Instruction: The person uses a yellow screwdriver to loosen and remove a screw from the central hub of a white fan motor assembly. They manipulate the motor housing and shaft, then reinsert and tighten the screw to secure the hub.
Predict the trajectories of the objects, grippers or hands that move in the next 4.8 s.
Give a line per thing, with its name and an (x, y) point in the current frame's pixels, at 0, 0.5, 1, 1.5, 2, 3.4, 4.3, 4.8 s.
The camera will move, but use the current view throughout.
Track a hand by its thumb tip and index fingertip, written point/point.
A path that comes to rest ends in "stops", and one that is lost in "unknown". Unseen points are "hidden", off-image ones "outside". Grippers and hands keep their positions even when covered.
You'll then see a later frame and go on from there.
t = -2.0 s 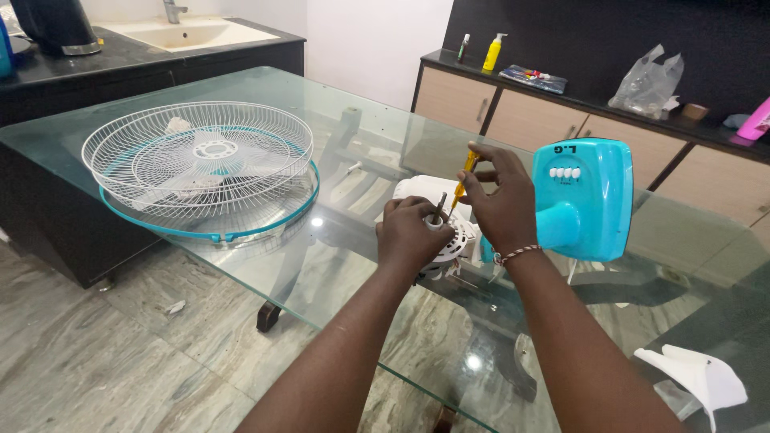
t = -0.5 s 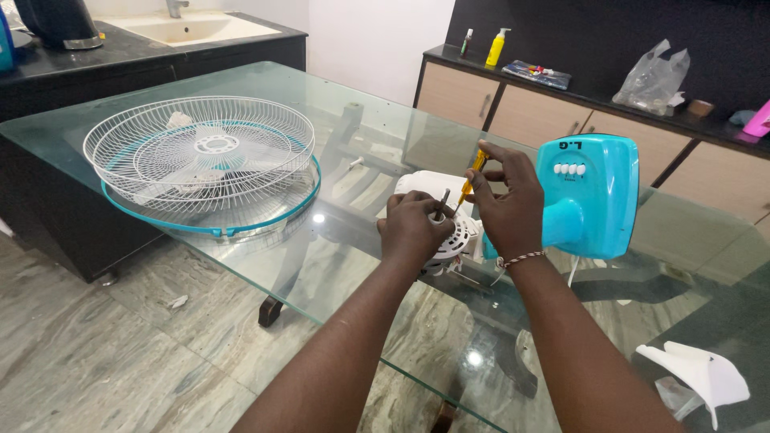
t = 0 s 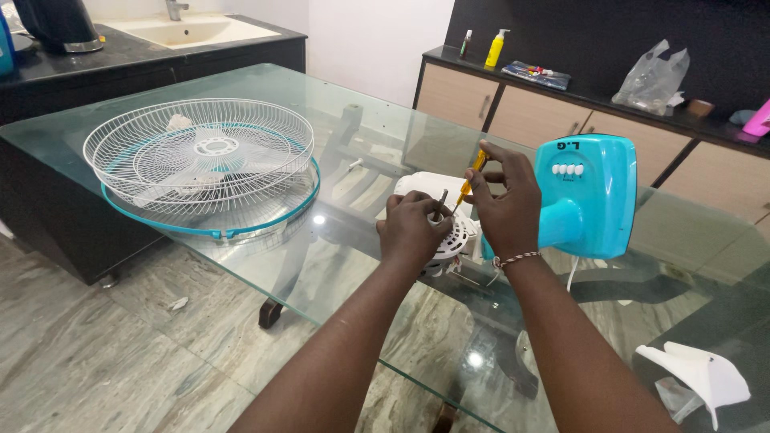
yellow screwdriver: (470, 178) (469, 178) (474, 177) (477, 180) (469, 179) (463, 194) (455, 191) (453, 192)
teal table fan body with white motor: (549, 224) (548, 225) (550, 225) (550, 224) (547, 226) (536, 236) stops
left hand: (452, 225)/(444, 216) (450, 228)/(445, 216) (449, 227)/(444, 216) (450, 225)/(444, 215) (448, 225)/(445, 213) (447, 232)/(445, 220) (441, 237)/(439, 228) (431, 246)/(434, 237)
right hand: (466, 173)/(478, 144) (464, 174)/(478, 142) (470, 172)/(485, 140) (476, 170)/(493, 142) (468, 171)/(481, 139) (466, 198)/(459, 181) (455, 198)/(449, 178) (451, 197)/(448, 175)

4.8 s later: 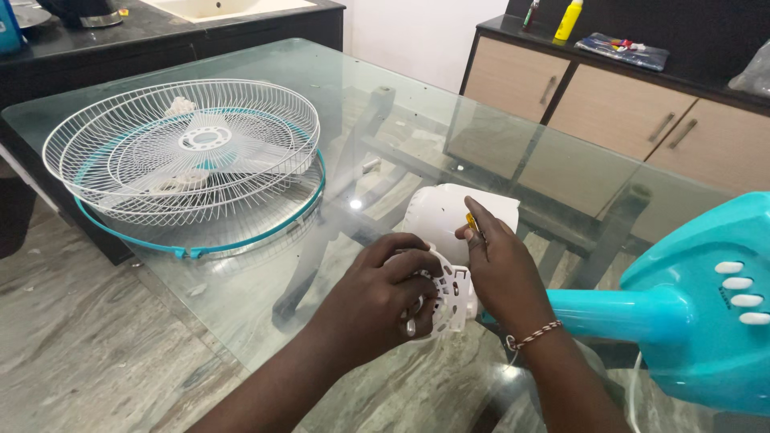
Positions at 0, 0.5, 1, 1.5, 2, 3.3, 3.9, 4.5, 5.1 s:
yellow screwdriver: (473, 223) (470, 224) (466, 225) (463, 227) (467, 238) (483, 247) (473, 223) (469, 235) (529, 280)
teal table fan body with white motor: (584, 313) (588, 312) (593, 299) (576, 289) (551, 266) (557, 258) (550, 263) (560, 304) (554, 298)
left hand: (426, 307)/(431, 295) (421, 311)/(428, 300) (428, 284)/(424, 264) (432, 227)/(434, 224) (382, 283)/(385, 268) (390, 302)/(402, 295) (393, 331)/(380, 264) (309, 317)/(297, 275) (310, 302)/(301, 270)
right hand: (467, 231)/(469, 198) (474, 249)/(452, 233) (474, 248)/(448, 243) (466, 256)/(454, 252) (471, 259)/(450, 257) (493, 274)/(474, 261) (476, 247)/(456, 242) (466, 259)/(451, 245) (522, 308)/(498, 276)

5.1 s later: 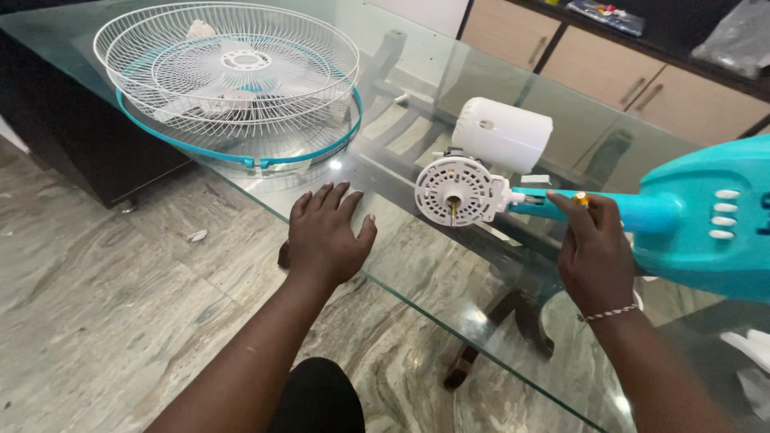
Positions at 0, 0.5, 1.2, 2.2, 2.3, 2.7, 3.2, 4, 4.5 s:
yellow screwdriver: (581, 200) (587, 258) (573, 263) (622, 341) (612, 323) (600, 314) (568, 282) hidden hidden
teal table fan body with white motor: (608, 210) (612, 223) (612, 223) (619, 221) (619, 223) (614, 219) (599, 213) (591, 211) (588, 218)
left hand: (369, 221)/(356, 193) (366, 224)/(355, 192) (441, 278)/(413, 169) (451, 243)/(435, 147) (455, 243)/(439, 146) (459, 234)/(440, 177) (516, 249)/(477, 221) (529, 340)/(478, 228) (526, 347)/(495, 249)
right hand: (569, 226)/(553, 196) (581, 292)/(568, 254) (558, 287)/(554, 264) (591, 349)/(596, 336) (588, 343)/(591, 336) (585, 306)/(582, 305) (599, 253)/(584, 246) (583, 249)/(574, 249) (584, 256)/(571, 259)

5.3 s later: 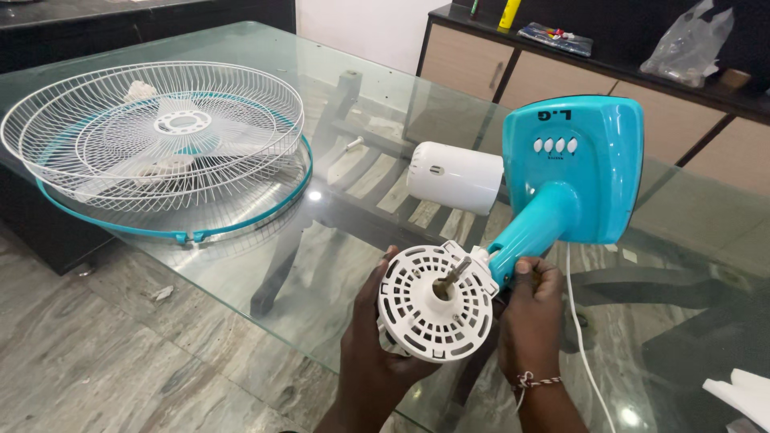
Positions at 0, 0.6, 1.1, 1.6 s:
teal table fan body with white motor: (529, 235) (525, 230) (510, 230) (504, 227)
left hand: (455, 346)/(382, 264) (470, 364)/(387, 261) (482, 388)/(410, 280) (493, 399)/(396, 284)

